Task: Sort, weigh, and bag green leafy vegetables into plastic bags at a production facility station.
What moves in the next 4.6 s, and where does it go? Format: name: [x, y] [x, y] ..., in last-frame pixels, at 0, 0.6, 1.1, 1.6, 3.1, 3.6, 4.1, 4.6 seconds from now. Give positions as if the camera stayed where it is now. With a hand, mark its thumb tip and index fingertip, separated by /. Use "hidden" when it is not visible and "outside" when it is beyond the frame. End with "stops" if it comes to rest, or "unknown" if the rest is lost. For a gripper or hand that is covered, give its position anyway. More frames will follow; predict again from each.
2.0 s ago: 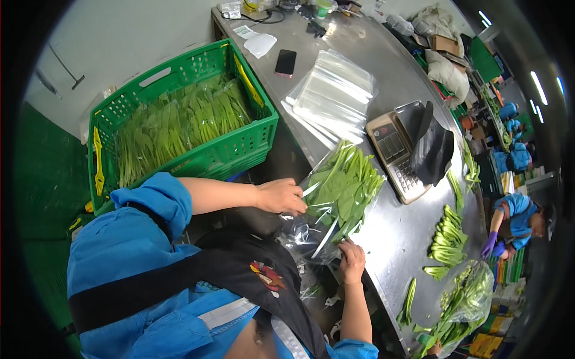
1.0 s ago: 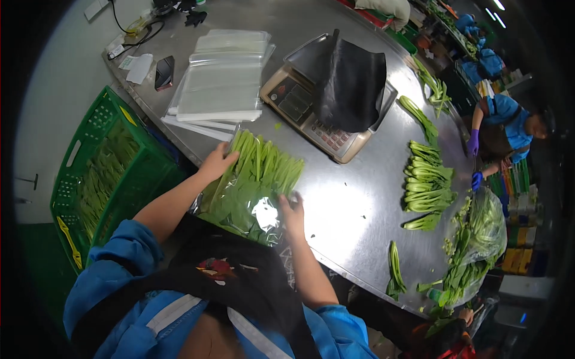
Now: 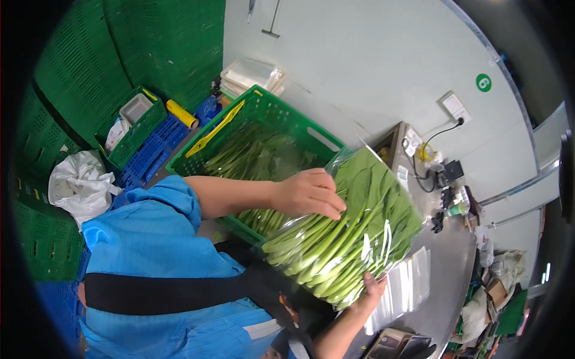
clear bag of leafy greens: [349, 229] [338, 214] [318, 246] [250, 178] hidden hidden hidden hidden
left hand: [324, 213]/[335, 215] [313, 193]/[314, 192] [305, 222]/[318, 225] [212, 171]/[223, 172] outside outside outside outside
right hand: [364, 273]/[379, 258] [364, 263]/[382, 245] [353, 267]/[348, 252] [250, 217]/[259, 205] outside outside outside outside

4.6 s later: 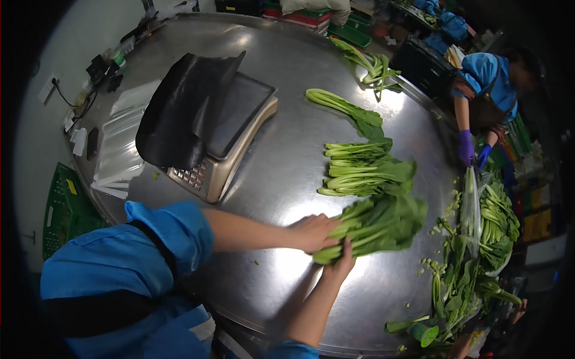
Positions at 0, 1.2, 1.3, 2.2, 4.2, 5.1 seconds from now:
large bunch of leafy greens: [373, 226] [291, 261] [291, 262] [194, 91] [199, 114] [199, 114]
left hand: [333, 241]/[339, 222] [257, 243]/[269, 259] [257, 241]/[269, 259] [177, 103]/[173, 83] [184, 248]/[193, 246] [185, 247]/[193, 246]
right hand: [349, 239]/[350, 231] [309, 306]/[296, 289] [316, 309]/[299, 288] [218, 119]/[244, 99] [285, 130]/[294, 131] [263, 115]/[271, 111]

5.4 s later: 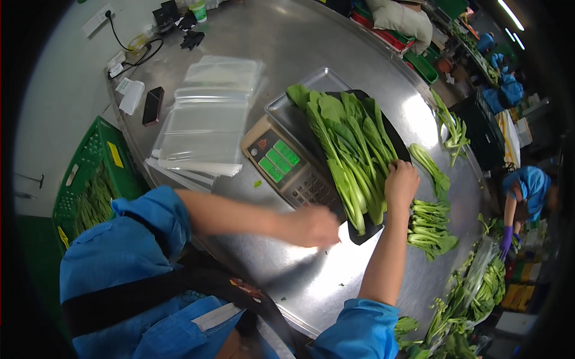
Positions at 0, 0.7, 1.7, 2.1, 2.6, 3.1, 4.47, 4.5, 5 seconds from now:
black flexible wrapping sheet: [364, 166] [364, 166] [364, 166] [324, 227] [328, 264] [277, 272] [274, 243] stops
large bunch of leafy greens: [349, 154] [349, 154] [349, 154] [319, 233] [302, 283] [245, 289] [259, 240] [257, 239] [260, 236]
small leafy green stalk: [394, 167] [446, 216] hidden hidden hidden hidden hidden hidden hidden
left hand: [332, 244]/[338, 241] [373, 178]/[381, 154] [303, 150]/[311, 147] [333, 173]/[330, 171] [289, 216]/[311, 237] [225, 221]/[257, 245] [283, 248]/[291, 240] [283, 249]/[292, 241] [294, 247]/[303, 228]
right hand: [393, 169]/[396, 166] [450, 215]/[446, 214] [338, 233]/[339, 223] [366, 247]/[359, 231] [337, 311]/[352, 282] [272, 342]/[301, 307] [313, 240]/[321, 231] [312, 238]/[318, 230] [352, 255]/[357, 247]

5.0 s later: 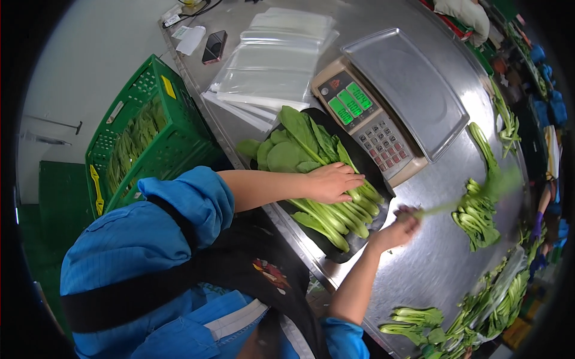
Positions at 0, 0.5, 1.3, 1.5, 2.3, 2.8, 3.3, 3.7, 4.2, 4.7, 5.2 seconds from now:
black flexible wrapping sheet: [332, 188] [332, 188] [345, 205] [374, 196] hidden hidden [302, 205] [281, 185] [289, 200] [257, 154] [281, 206]
large bunch of leafy greens: [316, 180] [313, 179] [343, 229] [418, 155] hidden hidden [325, 203] [295, 178] [319, 186] [278, 107] [311, 175]
clear plastic bag: hidden hidden [259, 62] [259, 62] [248, 50] [251, 48] [223, 48] [214, 69] [176, 53] [204, 104] [213, 91]
left hand: [349, 199]/[362, 180] [362, 203]/[370, 196] [375, 209]/[381, 197] [380, 178]/[382, 163] [281, 102]/[283, 98] [272, 89]/[273, 85] [279, 75]/[283, 75] [281, 98]/[287, 98] [242, 17]/[242, 17] [251, 136]/[254, 135] [269, 118]/[272, 114]
right hand: [411, 214]/[416, 207] [454, 305]/[449, 299] [341, 227]/[377, 228] [337, 214]/[428, 187] unknown

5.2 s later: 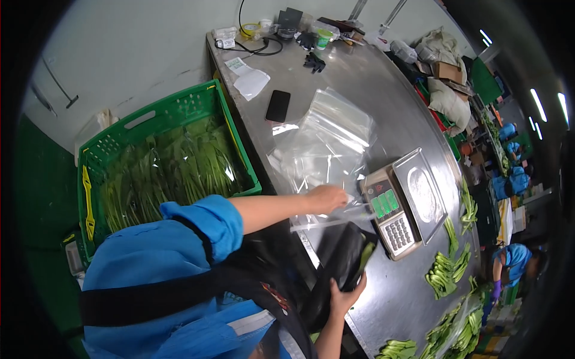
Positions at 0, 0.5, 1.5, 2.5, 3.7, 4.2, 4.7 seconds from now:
black flexible wrapping sheet: [340, 274] [328, 253] [327, 257] [525, 198] [433, 216] stops
large bunch of leafy greens: [366, 254] [352, 232] [336, 246] [387, 228] [382, 245] [334, 248] [333, 247]
clear plastic bag: [322, 178] [333, 205] [334, 246] [403, 240] [364, 258] [319, 266] [315, 264]
left hand: [342, 208]/[342, 204] [347, 263]/[351, 259] [306, 241]/[291, 249] [417, 179]/[412, 201] [310, 241]/[313, 263] [269, 283]/[272, 288] [265, 266]/[281, 258]
right hand: [333, 280]/[364, 272] [322, 266]/[348, 257] [364, 286]/[355, 287] unknown

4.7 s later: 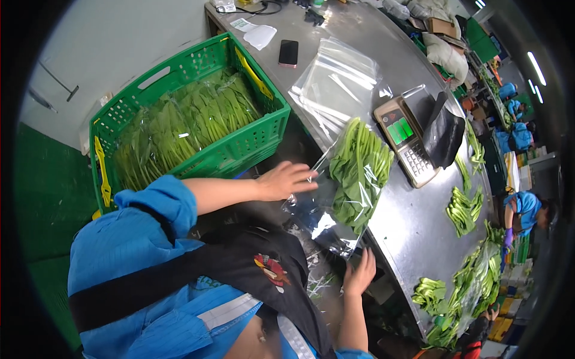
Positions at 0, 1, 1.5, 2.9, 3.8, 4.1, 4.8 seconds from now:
large bunch of leafy greens: [359, 175] [360, 180] [275, 76] [196, 104] [213, 100] hidden hidden
clear plastic bag: [346, 190] [357, 182] [265, 71] [193, 107] [208, 104] hidden hidden
left hand: [298, 196]/[314, 183] [363, 155]/[356, 150] [233, 88]/[254, 72] [240, 86]/[235, 79] [246, 146]/[259, 135] [257, 64]/[260, 61] [423, 289]/[421, 282]
right hand: [351, 265]/[361, 249] [377, 185]/[374, 180] [323, 103]/[320, 81] [251, 78]/[257, 73] [337, 176]/[344, 170] [416, 277]/[424, 290] [422, 296]/[417, 292]

